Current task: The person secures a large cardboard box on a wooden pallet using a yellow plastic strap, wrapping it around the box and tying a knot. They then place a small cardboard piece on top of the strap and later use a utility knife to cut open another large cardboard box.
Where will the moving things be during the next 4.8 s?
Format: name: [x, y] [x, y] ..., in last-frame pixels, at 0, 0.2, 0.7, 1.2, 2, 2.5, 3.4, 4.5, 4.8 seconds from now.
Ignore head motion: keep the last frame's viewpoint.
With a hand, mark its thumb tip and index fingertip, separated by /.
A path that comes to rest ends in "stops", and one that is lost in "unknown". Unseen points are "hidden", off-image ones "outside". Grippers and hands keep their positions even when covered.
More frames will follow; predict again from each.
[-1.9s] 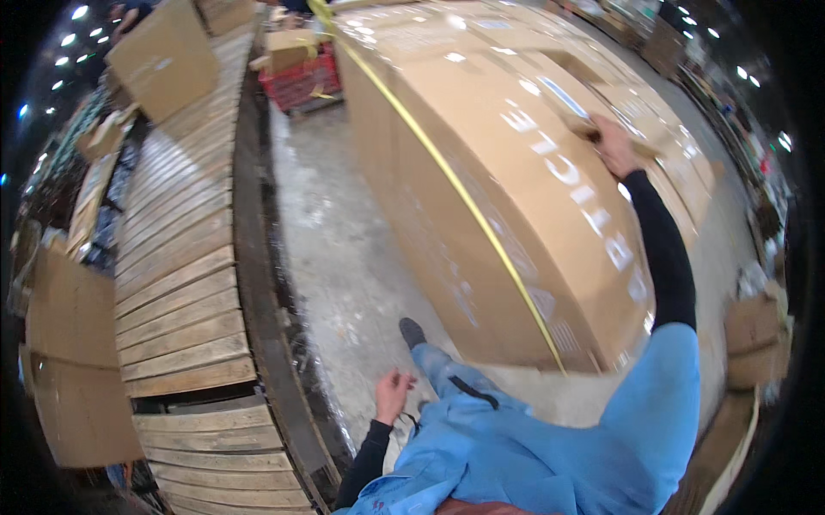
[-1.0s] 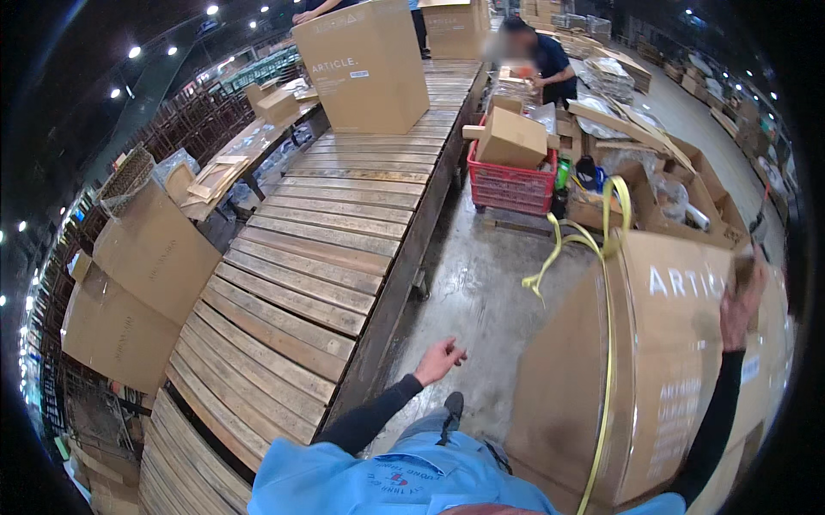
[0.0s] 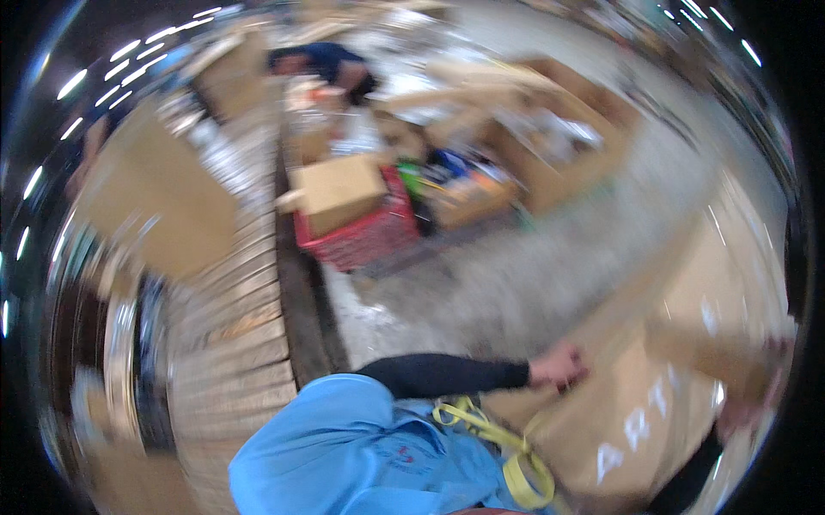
brown cardboard corner protector: [707, 357] [703, 359] [659, 308] [669, 304] [620, 336] [540, 440] [525, 401] [507, 421] [507, 421]
yellow plastic strap: [522, 444] [541, 411] [545, 406] [539, 392] [556, 403] [519, 384] [476, 390] [689, 209] [689, 209]
left hand: [584, 365]/[578, 367] [585, 363]/[584, 358] [603, 352]/[612, 338] [598, 311]/[596, 319] [592, 331]/[596, 342] [545, 335]/[557, 335] [465, 382]/[469, 387] [487, 361]/[488, 365] [501, 379]/[500, 384]

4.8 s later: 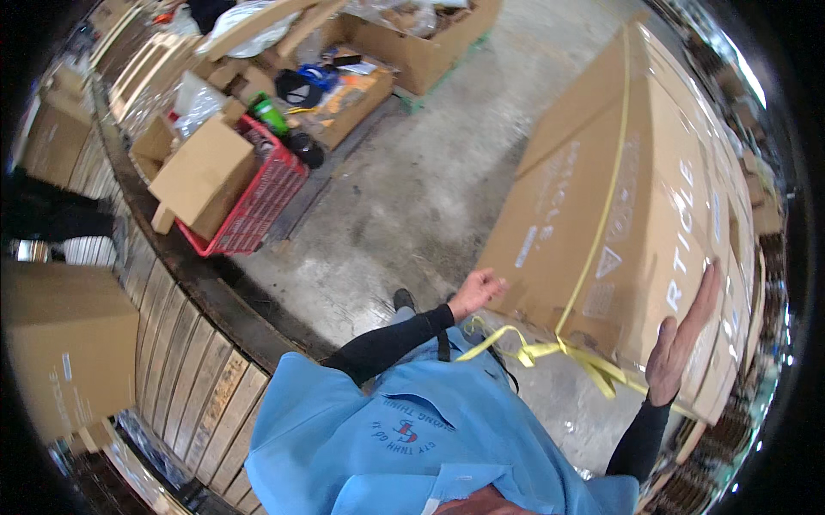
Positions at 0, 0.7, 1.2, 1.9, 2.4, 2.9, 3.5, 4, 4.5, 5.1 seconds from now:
white handwritten paper label marked 19: hidden [357, 68] [357, 68] [357, 68] [357, 68] [359, 69] [357, 73] [363, 72] [373, 58] [374, 32]
stack of white handwritten paper slips: hidden [357, 68] [357, 68] [357, 68] [357, 68] [359, 70] [357, 74] [362, 74] [372, 62] [375, 36]
left hand: [502, 281]/[501, 285] [400, 239]/[391, 240] [391, 180]/[385, 184] [357, 118]/[354, 126] [333, 124]/[332, 130] [343, 80]/[337, 88] [338, 80]/[333, 82] [365, 95]/[358, 97] [371, 87]/[362, 86] [371, 57]/[364, 58]
right hand: [654, 308]/[696, 268] [687, 191]/[699, 188] [702, 191]/[713, 196] [417, 84]/[423, 89] [356, 87]/[364, 83] [360, 88]/[363, 92] [362, 91]/[367, 97] [372, 93]/[371, 98] [380, 75]/[376, 79] [384, 53]/[383, 56]

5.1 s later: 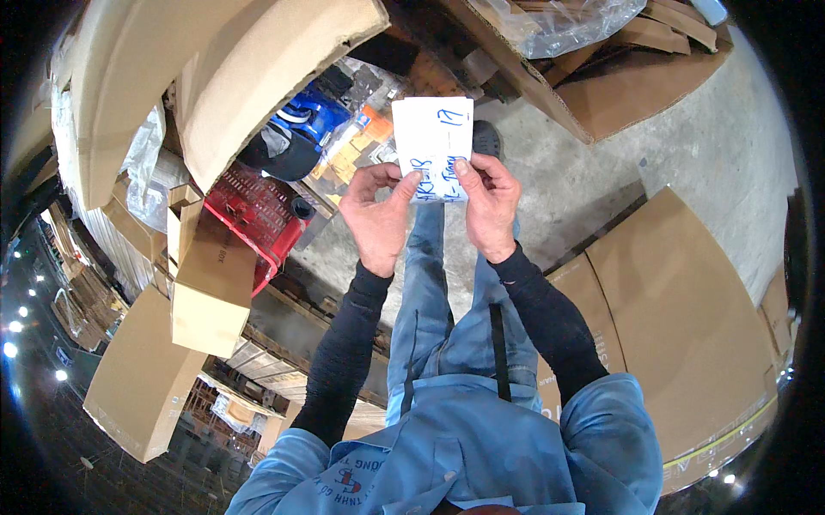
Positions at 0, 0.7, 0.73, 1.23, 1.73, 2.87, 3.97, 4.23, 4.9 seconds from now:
white handwritten paper label marked 19: [432, 149] [428, 148] [428, 146] [411, 146] [402, 168] [396, 226] [360, 192] [371, 174] [437, 161]
stack of white handwritten paper slips: [436, 147] [469, 140] [469, 139] [448, 127] [425, 112] [386, 98] [400, 107] stops
left hand: [418, 178]/[400, 173] [404, 173]/[399, 173] [404, 173]/[400, 172] [398, 182]/[386, 173] [382, 203]/[372, 206] [378, 242]/[366, 254] [353, 195]/[351, 195] [352, 159]/[347, 160] [332, 122]/[328, 118]
right hand: [458, 165]/[456, 156] [475, 161]/[458, 157] [474, 159]/[457, 155] [443, 160]/[437, 163] [435, 145]/[432, 143] [388, 61]/[378, 41] [377, 193]/[373, 195] [395, 178]/[393, 180] [452, 160]/[448, 160]

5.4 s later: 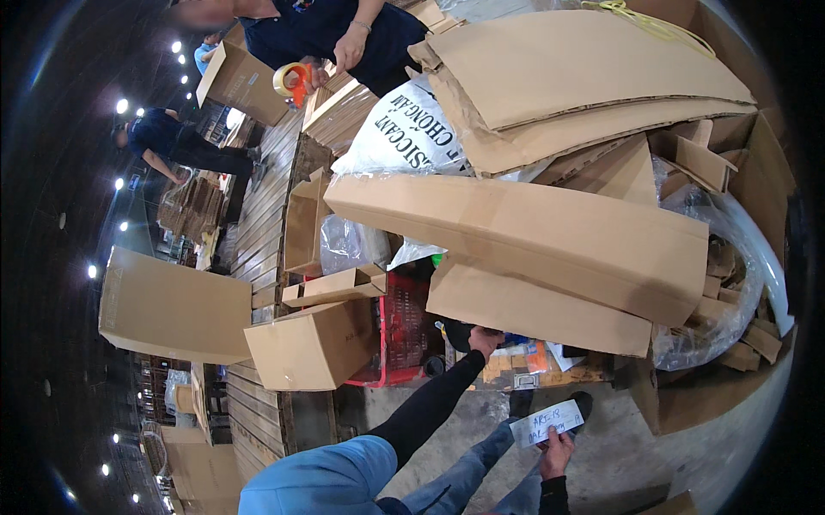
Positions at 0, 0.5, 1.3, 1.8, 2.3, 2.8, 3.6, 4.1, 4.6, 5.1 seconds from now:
white handwritten paper label marked 19: [547, 424] [545, 406] [517, 365] [514, 366] [509, 369] [514, 386] [516, 400] [442, 402] outside hidden
left hand: [503, 334]/[497, 326] [474, 333]/[490, 338] [496, 362]/[488, 359] [498, 362]/[492, 359] [502, 358]/[493, 355] [503, 363]/[497, 357] [498, 372]/[498, 364] [398, 362]/[389, 365] [596, 499]/[588, 493] unknown
right hand: [553, 426]/[549, 427] [538, 417]/[536, 413] [501, 371]/[498, 373] [501, 374]/[508, 370] [501, 372]/[504, 370] [501, 390]/[501, 390] [506, 411]/[513, 403] [448, 414]/[449, 403] outside unknown

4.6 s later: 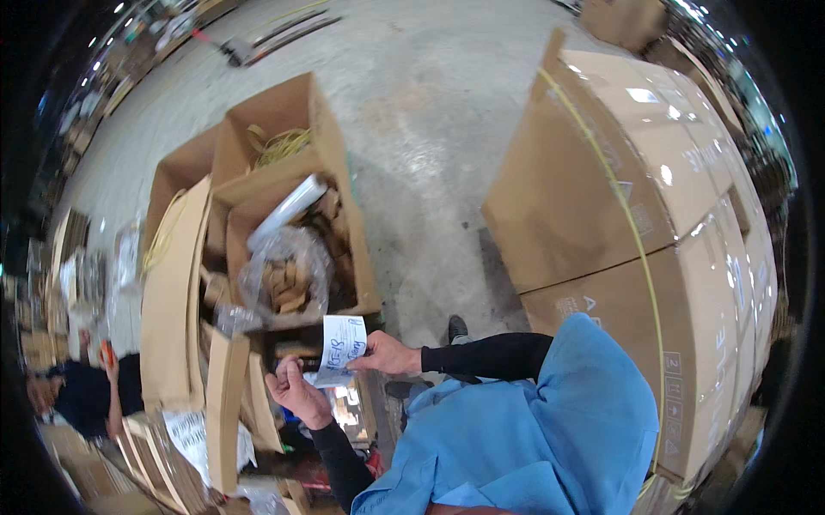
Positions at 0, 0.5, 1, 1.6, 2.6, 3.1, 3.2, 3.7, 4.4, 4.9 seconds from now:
yellow plastic strap: [642, 257] [642, 257] [642, 257] [642, 257] [605, 175] [604, 181] [603, 185] [588, 202] [745, 131] [745, 131]
white handwritten paper label marked 19: [340, 349] [417, 179] [464, 57] [577, 64] [628, 73] [627, 77] [627, 78] [609, 72] [628, 81] hidden
left hand: [289, 364]/[285, 369] [372, 146]/[361, 139] [464, 27]/[463, 20] [588, 50]/[592, 50] [632, 74]/[636, 76] [634, 77]/[638, 79] [634, 78]/[638, 81] [623, 75]/[633, 76] [644, 82]/[645, 81] [647, 93]/[651, 94]
right hand: [347, 365]/[337, 357] [420, 182]/[416, 177] [461, 59]/[463, 58] [563, 65]/[568, 69] [617, 72]/[631, 75] [623, 81]/[628, 82] [621, 81]/[626, 83] [619, 85]/[624, 89] [618, 73]/[625, 75] [624, 81]/[627, 85]

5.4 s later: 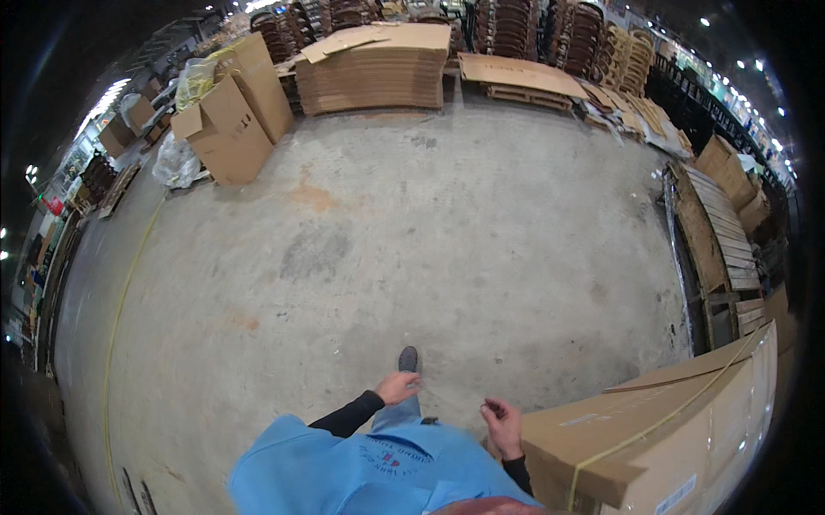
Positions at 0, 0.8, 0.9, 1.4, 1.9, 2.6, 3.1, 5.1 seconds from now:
large flattened cardboard box: [521, 73] [521, 73] [521, 73] [521, 73] [521, 73] [521, 73] [495, 75] [479, 28]
left hand: [417, 390]/[417, 382] [376, 272]/[365, 267] [383, 255]/[371, 252] [448, 158]/[439, 157] [452, 129]/[442, 131] [466, 99]/[459, 99] [462, 102]/[453, 105] [501, 26]/[506, 33]
right hand: [481, 412]/[483, 405] [478, 196]/[480, 193] [483, 168]/[485, 167] [509, 152]/[512, 153] [510, 113]/[512, 115] [522, 95]/[525, 99] [521, 82]/[524, 87] [519, 1]/[521, 1]

